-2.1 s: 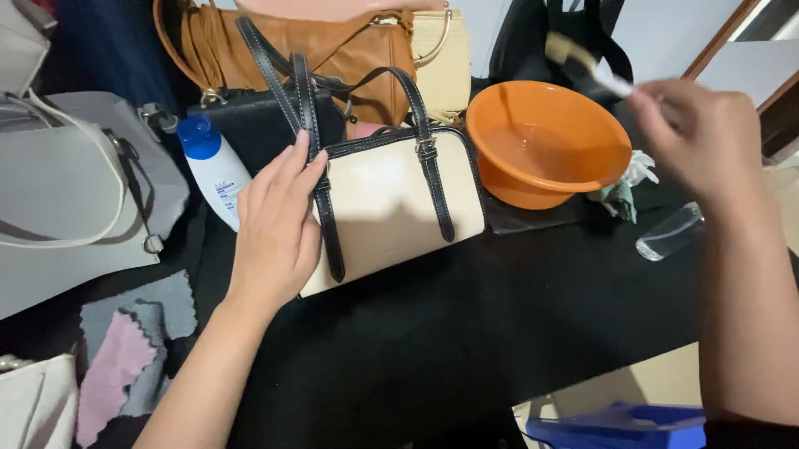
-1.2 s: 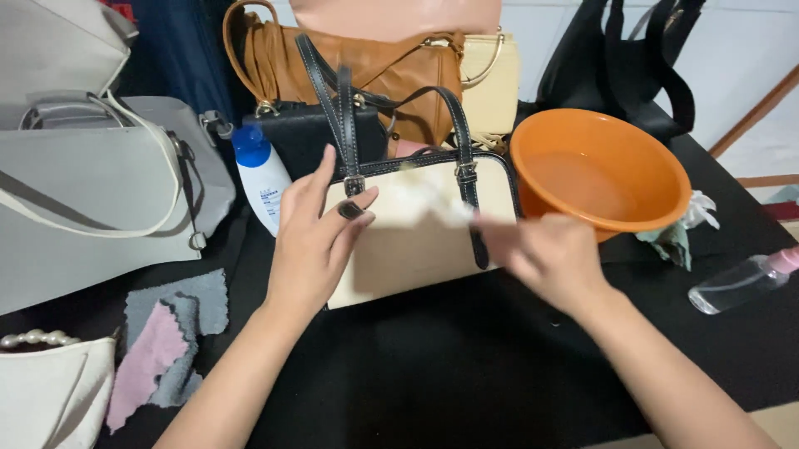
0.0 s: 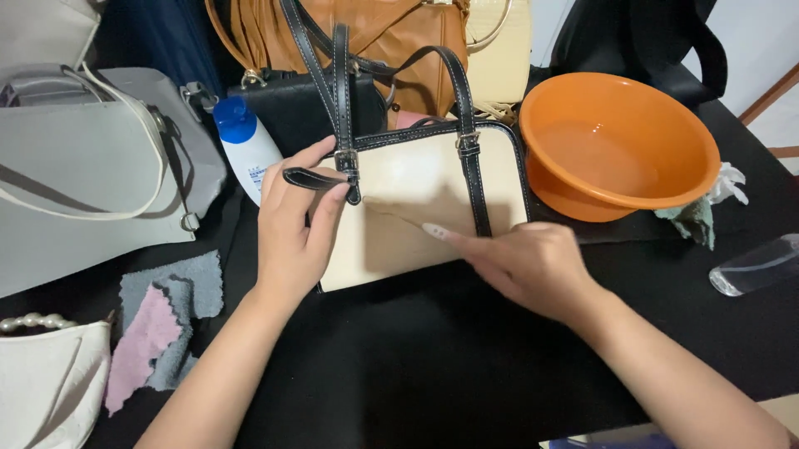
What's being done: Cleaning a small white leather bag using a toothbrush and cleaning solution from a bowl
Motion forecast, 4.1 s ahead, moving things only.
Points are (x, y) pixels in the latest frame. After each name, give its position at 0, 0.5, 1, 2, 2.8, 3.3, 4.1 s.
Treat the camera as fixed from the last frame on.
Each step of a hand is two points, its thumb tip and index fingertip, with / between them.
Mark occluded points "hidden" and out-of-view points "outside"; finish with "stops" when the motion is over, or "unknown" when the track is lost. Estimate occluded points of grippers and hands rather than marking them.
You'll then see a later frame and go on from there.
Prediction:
white toothbrush with yellowish head: (437, 232) (458, 217) (447, 227) (448, 221) (477, 200) (405, 230) (395, 269)
left hand: (342, 182)/(347, 180) (340, 182)/(345, 179) (339, 177)/(344, 177) (332, 172)/(338, 166) (335, 178)/(334, 151) (332, 184)/(340, 164) (326, 175)/(332, 148)
right hand: (472, 250)/(452, 240) (485, 241)/(471, 235) (489, 247)/(490, 253) (489, 242)/(486, 246) (512, 232)/(500, 212) (424, 286)/(417, 251) (419, 336)/(405, 283)

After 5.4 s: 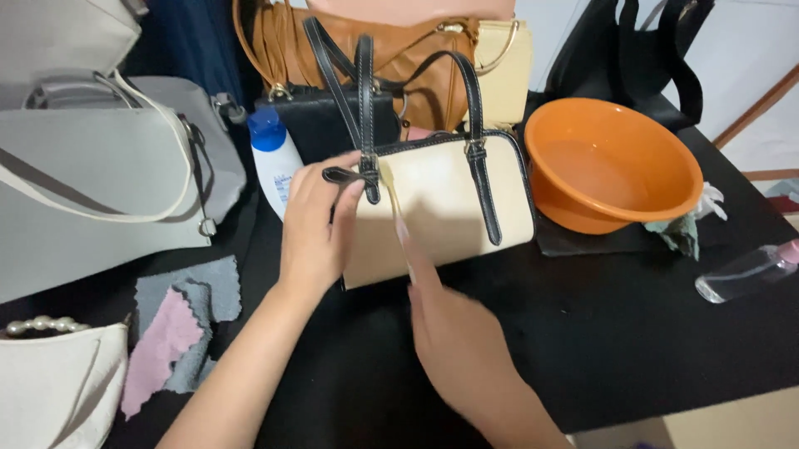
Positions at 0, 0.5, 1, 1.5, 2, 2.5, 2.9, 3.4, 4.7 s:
white toothbrush with yellowish head: (403, 233) (397, 239) (407, 259) (415, 219) (405, 232) (440, 224) (426, 217) (408, 221) (442, 231)
left hand: (354, 183)/(363, 159) (354, 182)/(360, 157) (353, 184)/(362, 158) (357, 186)/(363, 160) (355, 185)/(363, 164) (354, 183)/(363, 158) (354, 185)/(361, 159) (355, 186)/(362, 164) (359, 183)/(361, 178)
right hand: (411, 295)/(404, 227) (402, 308)/(397, 245) (423, 331)/(409, 262) (428, 284)/(421, 220) (419, 301)/(420, 243) (462, 280)/(456, 232) (444, 276)/(440, 240) (429, 277)/(424, 245) (470, 260)/(462, 249)

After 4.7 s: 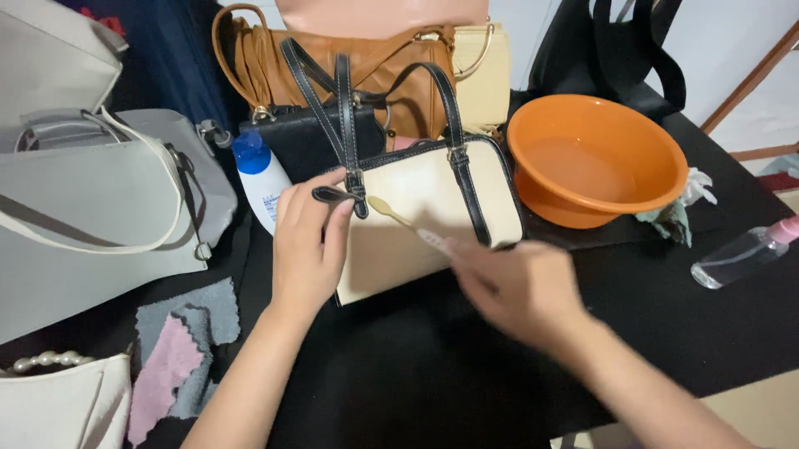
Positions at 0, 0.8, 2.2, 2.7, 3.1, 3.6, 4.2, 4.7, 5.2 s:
white toothbrush with yellowish head: (433, 239) (462, 211) (452, 266) (478, 212) (454, 259) (475, 214) (456, 238) (430, 267) (440, 247)
left hand: (347, 199)/(349, 193) (348, 196)/(350, 196) (349, 202)/(351, 196) (348, 201)/(353, 195) (348, 203)/(355, 191) (348, 205)/(354, 187) (348, 205)/(352, 182) (347, 204)/(352, 193) (343, 204)/(348, 175)
right hand: (462, 266)/(454, 256) (504, 234)/(492, 223) (488, 276)/(465, 263) (517, 231)/(497, 209) (490, 273)/(453, 256) (508, 232)/(495, 216) (498, 248)/(462, 233) (464, 290)/(429, 265) (478, 269)/(448, 241)

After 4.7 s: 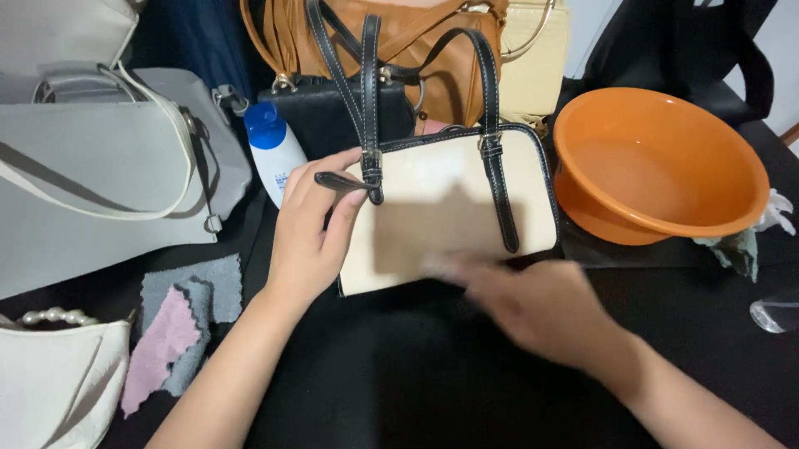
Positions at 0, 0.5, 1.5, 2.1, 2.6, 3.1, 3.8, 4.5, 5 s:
white toothbrush with yellowish head: (444, 267) (459, 246) (451, 282) (525, 215) (463, 277) (490, 242) (496, 241) (484, 245) (502, 220)
left hand: (358, 191)/(365, 179) (353, 190)/(362, 158) (350, 185)/(360, 158) (354, 188)/(363, 156) (380, 197)/(380, 161) (360, 182)/(376, 173) (357, 182)/(364, 184) (361, 183)/(366, 182) (363, 186)/(369, 185)
right hand: (480, 296)/(444, 264) (498, 274)/(468, 240) (492, 293)/(466, 279) (549, 228)/(563, 217) (482, 303)/(486, 296) (505, 275)/(512, 275) (501, 270)/(509, 272) (493, 285)/(498, 291) (505, 254)/(513, 246)

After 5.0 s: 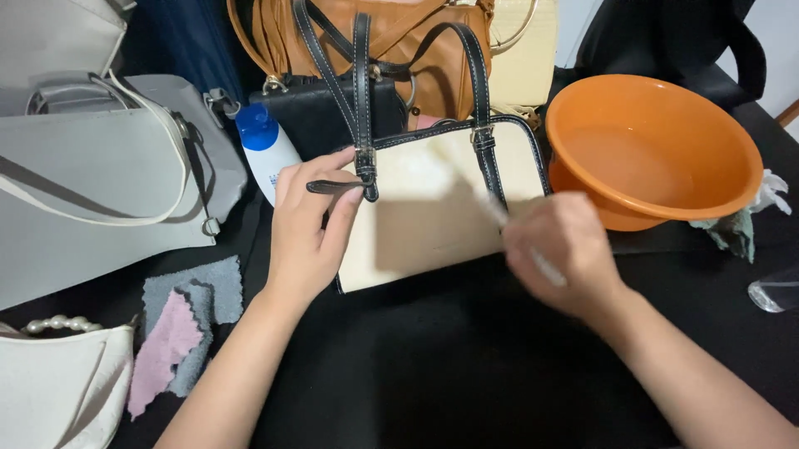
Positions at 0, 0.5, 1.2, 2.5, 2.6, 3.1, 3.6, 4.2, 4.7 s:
white toothbrush with yellowish head: (496, 213) (472, 241) (470, 228) (457, 271) (473, 248) (487, 241) (503, 257) (543, 215) (548, 210)
left hand: (356, 185)/(362, 184) (357, 187)/(363, 183) (357, 185)/(363, 183) (358, 186)/(362, 182) (355, 184)/(362, 181) (355, 189)/(361, 180) (388, 243)/(356, 181) (407, 256)/(358, 173) (409, 258)/(360, 167)
right hand: (500, 247)/(508, 238) (481, 273)/(486, 269) (508, 220)/(525, 221) (471, 301)/(473, 300) (485, 280)/(485, 281) (505, 277)/(502, 282) (515, 285)/(510, 292) (549, 231)/(552, 229) (553, 225)/(556, 223)

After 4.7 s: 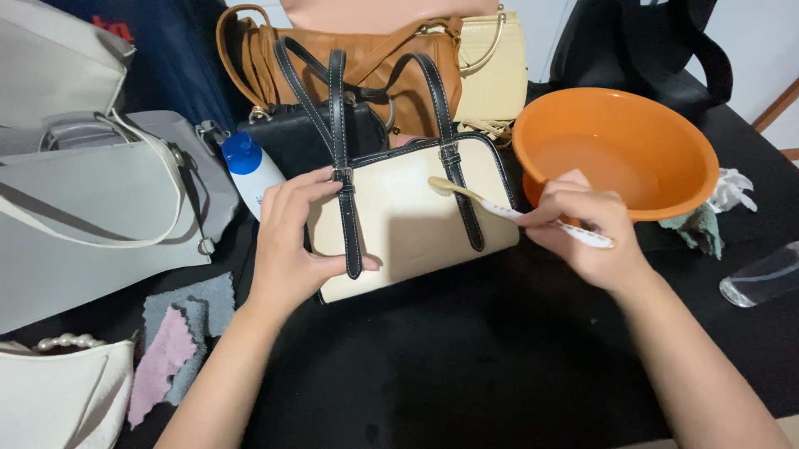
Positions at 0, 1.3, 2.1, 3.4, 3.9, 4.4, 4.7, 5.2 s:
white toothbrush with yellowish head: (513, 216) (509, 224) (510, 217) (510, 230) (510, 232) (508, 227) (492, 211) (501, 203)
left hand: (386, 265)/(337, 184) (387, 275)/(335, 186) (386, 300)/(333, 185) unknown
right hand: (518, 229)/(521, 227) (515, 238)/(518, 243) (518, 232)/(516, 230) (521, 247)/(523, 247) (523, 247)/(520, 250) (519, 242)/(512, 245) (505, 230)/(499, 216) (533, 224)/(509, 201)

